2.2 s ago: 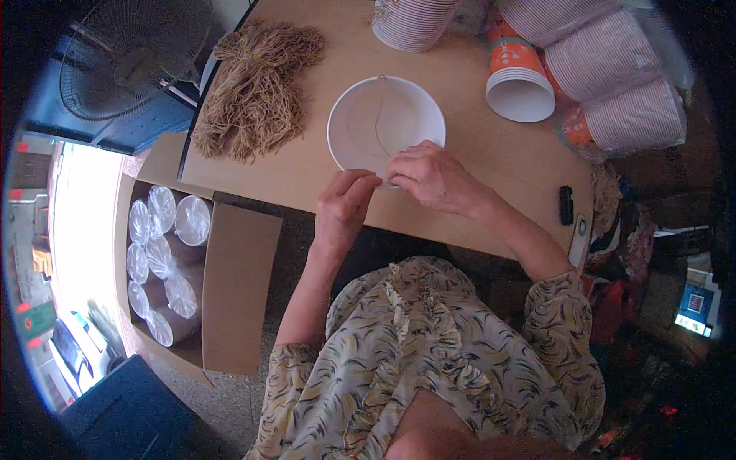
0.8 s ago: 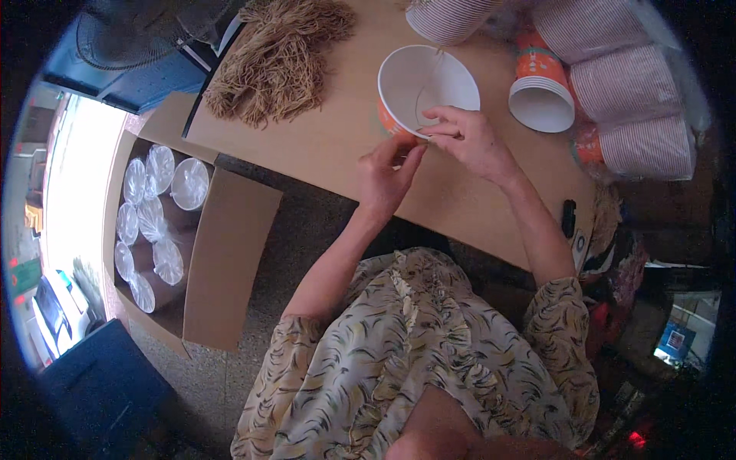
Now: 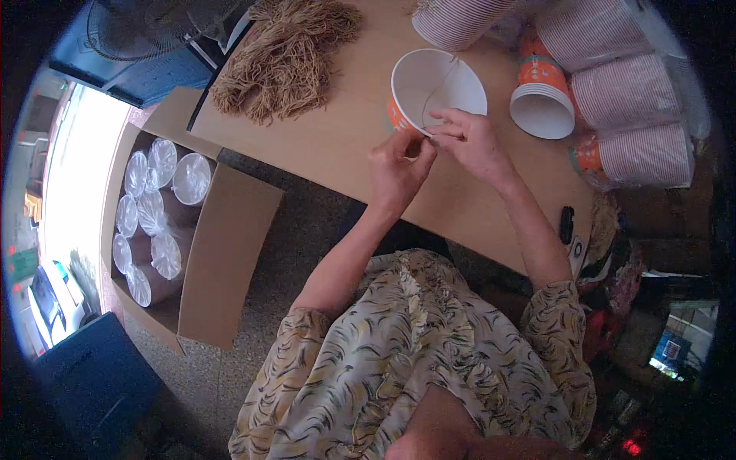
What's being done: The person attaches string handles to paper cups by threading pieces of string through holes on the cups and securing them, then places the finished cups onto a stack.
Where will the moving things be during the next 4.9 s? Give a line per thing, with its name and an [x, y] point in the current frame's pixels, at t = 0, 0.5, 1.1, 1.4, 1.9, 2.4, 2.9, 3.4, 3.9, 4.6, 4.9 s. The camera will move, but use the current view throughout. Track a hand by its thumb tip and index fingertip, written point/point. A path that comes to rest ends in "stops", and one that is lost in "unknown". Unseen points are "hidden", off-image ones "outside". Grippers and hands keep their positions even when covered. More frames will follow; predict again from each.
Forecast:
orange paper cup with white inside: [437, 95] [441, 96] [443, 95] [439, 94] [444, 96] [444, 96] [446, 106] [451, 104] [445, 112] [450, 113] [452, 115]
piece of tan string: [431, 95] [440, 102] [440, 101] [435, 102] [437, 104] [441, 116] [447, 136] [445, 136] [449, 149] [448, 158] [447, 150]
left hand: [428, 140]/[422, 136] [419, 154]/[414, 151] [419, 144]/[416, 149] [428, 170]/[427, 171] [442, 113]/[420, 105] [428, 140]/[423, 136] [434, 132]/[433, 128] [436, 139]/[443, 125] [441, 147]/[439, 143] stops
right hand: [436, 137]/[433, 116] [440, 136]/[434, 112] [443, 125]/[442, 105] [436, 159]/[432, 162] [429, 159]/[425, 163] [438, 160]/[435, 162] [455, 157]/[456, 157] [447, 155]/[450, 154] [466, 152]/[468, 158] [460, 170]/[454, 162] [455, 161]/[447, 159]

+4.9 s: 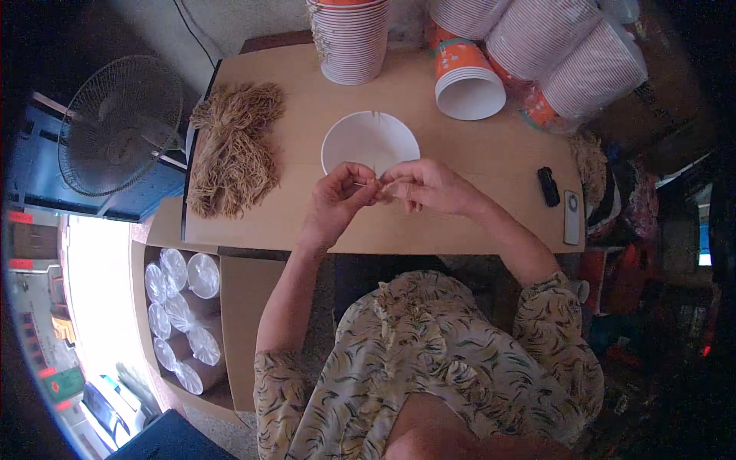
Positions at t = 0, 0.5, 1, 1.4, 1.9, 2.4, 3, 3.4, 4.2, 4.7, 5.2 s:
orange paper cup with white inside: [370, 152] [368, 155] [361, 155] [361, 156] [380, 156] [404, 170] stops
piece of tan string: [381, 184] [379, 171] [382, 159] [381, 156] [384, 163] [383, 178] [389, 161] [398, 169] [407, 165] [392, 172] [392, 173]
right hand: [391, 191]/[386, 191] [388, 177]/[386, 175] [393, 167]/[395, 171] [387, 169]/[387, 171] [387, 168]/[384, 171] [379, 170]/[382, 179] [400, 154]/[396, 157] [387, 195]/[387, 181] [390, 188]/[390, 184] [391, 177]/[389, 181] [400, 158]/[398, 161]

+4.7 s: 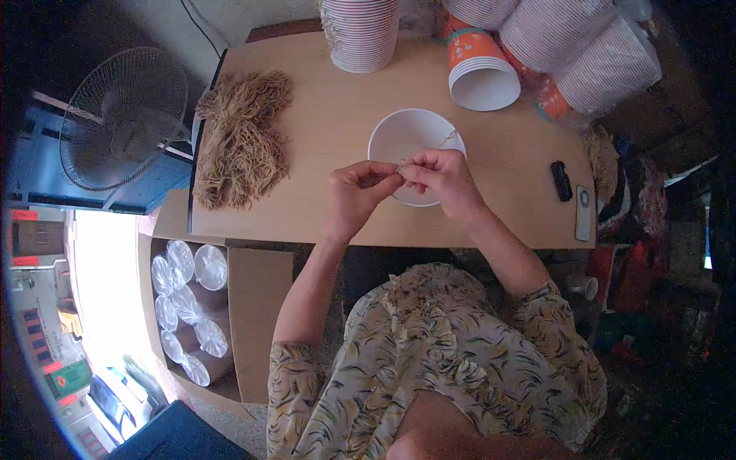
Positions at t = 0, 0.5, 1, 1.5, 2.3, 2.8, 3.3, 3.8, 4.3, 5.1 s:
orange paper cup with white inside: [416, 155] [416, 159] [417, 159] [417, 159] [420, 161] [422, 163] [423, 160] [428, 164] [397, 116] outside
piece of tan string: [405, 163] [409, 166] [417, 164] [416, 166] [408, 166] [412, 158] [433, 164] [486, 147] [346, 131] outside
left hand: [395, 177]/[396, 170] [392, 173]/[395, 175] [392, 174]/[392, 172] [393, 176]/[391, 174] [394, 175]/[391, 173] [394, 175]/[394, 172] [399, 179]/[399, 176] [399, 200]/[401, 191] [347, 145]/[355, 143] outside
right hand: [404, 168]/[401, 172] [413, 149]/[411, 152] [403, 173]/[398, 171] [405, 177]/[404, 175] [403, 171]/[399, 172] [415, 158]/[413, 160] [422, 166]/[422, 166] [462, 151]/[457, 155] [438, 122]/[466, 43] unknown

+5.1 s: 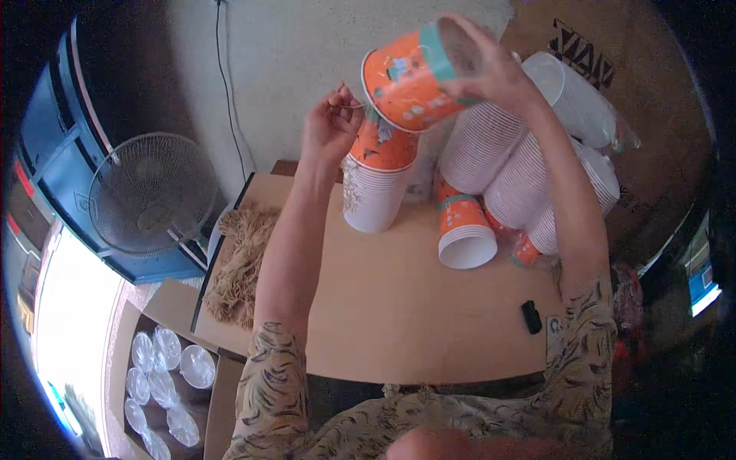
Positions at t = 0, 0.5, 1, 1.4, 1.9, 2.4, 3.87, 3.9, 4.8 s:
orange paper cup with white inside: [416, 76] [393, 113] [378, 127] stops
piece of tan string: [357, 106] [351, 131] [340, 152] hidden hidden hidden hidden hidden hidden
left hand: [333, 94]/[335, 89] [338, 125]/[343, 119] [387, 258]/[383, 256] [485, 363]/[492, 359] [484, 370]/[492, 364] [440, 239]/[436, 234] outside unknown
right hand: [444, 87]/[450, 18] [386, 96]/[392, 64] [327, 265]/[320, 270] [327, 453]/[320, 451] outside [437, 372]/[437, 367] [415, 352]/[417, 347] [415, 352]/[417, 346] [395, 320]/[395, 318]

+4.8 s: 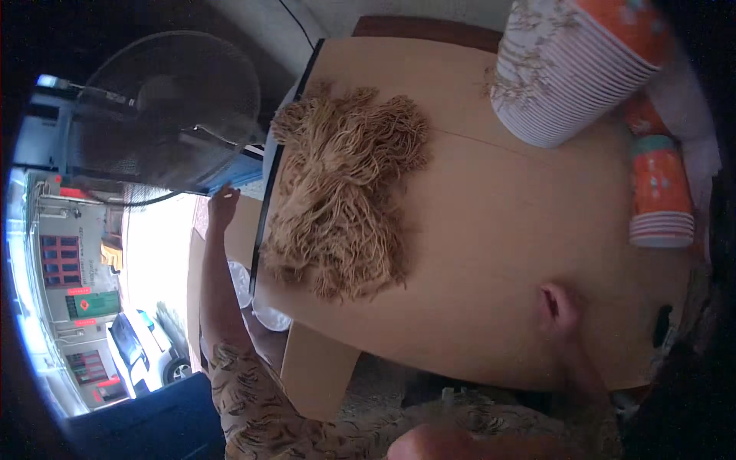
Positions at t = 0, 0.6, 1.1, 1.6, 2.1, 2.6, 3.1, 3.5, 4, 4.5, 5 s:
left hand: [238, 190]/[231, 181] [223, 158]/[224, 143] [211, 151]/[211, 145] [217, 154]/[208, 147] [211, 153]/[209, 147] [223, 147]/[215, 136] [214, 148]/[209, 138] [209, 145]/[202, 135] [230, 142]/[219, 129] [218, 150]/[209, 137] [224, 149]/[209, 136]
right hand: [542, 294]/[542, 288] [558, 306]/[554, 324] [558, 315]/[559, 310] [556, 316]/[559, 308] [556, 317]/[558, 309] [542, 298]/[542, 292] [580, 354]/[579, 350] [553, 313]/[556, 307] [560, 323]/[559, 326] [559, 320]/[562, 307] [545, 304]/[546, 294]

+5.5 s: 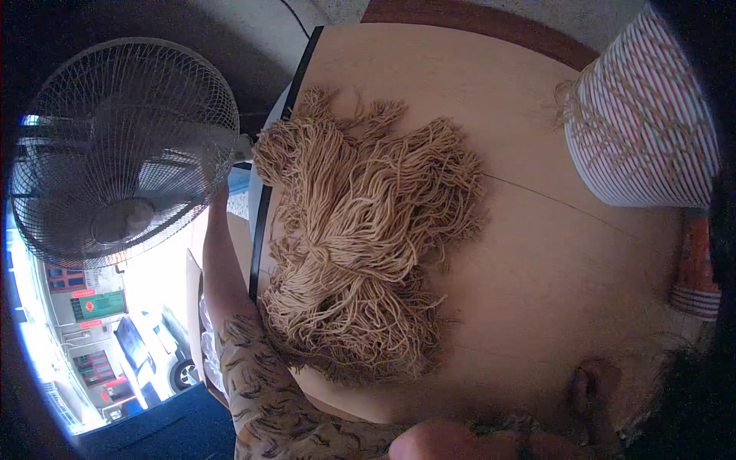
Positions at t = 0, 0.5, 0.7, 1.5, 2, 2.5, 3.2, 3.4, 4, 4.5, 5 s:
left hand: [228, 170]/[210, 154] [234, 165]/[220, 146] [220, 162]/[207, 148] [224, 166]/[210, 149] [229, 169]/[216, 154] [216, 166]/[202, 153] [228, 170]/[213, 153] [233, 164]/[216, 147] [231, 160]/[220, 148] [237, 173]/[226, 161] [221, 247]/[220, 235]
right hand: [581, 375]/[583, 368] [585, 372]/[576, 389] [582, 374]/[580, 376] [581, 381]/[582, 373] [581, 376]/[583, 366] [581, 382]/[583, 374] [586, 374]/[578, 381] [588, 374]/[584, 376] [585, 380]/[584, 372] [580, 376]/[582, 370] [575, 358]/[576, 356]

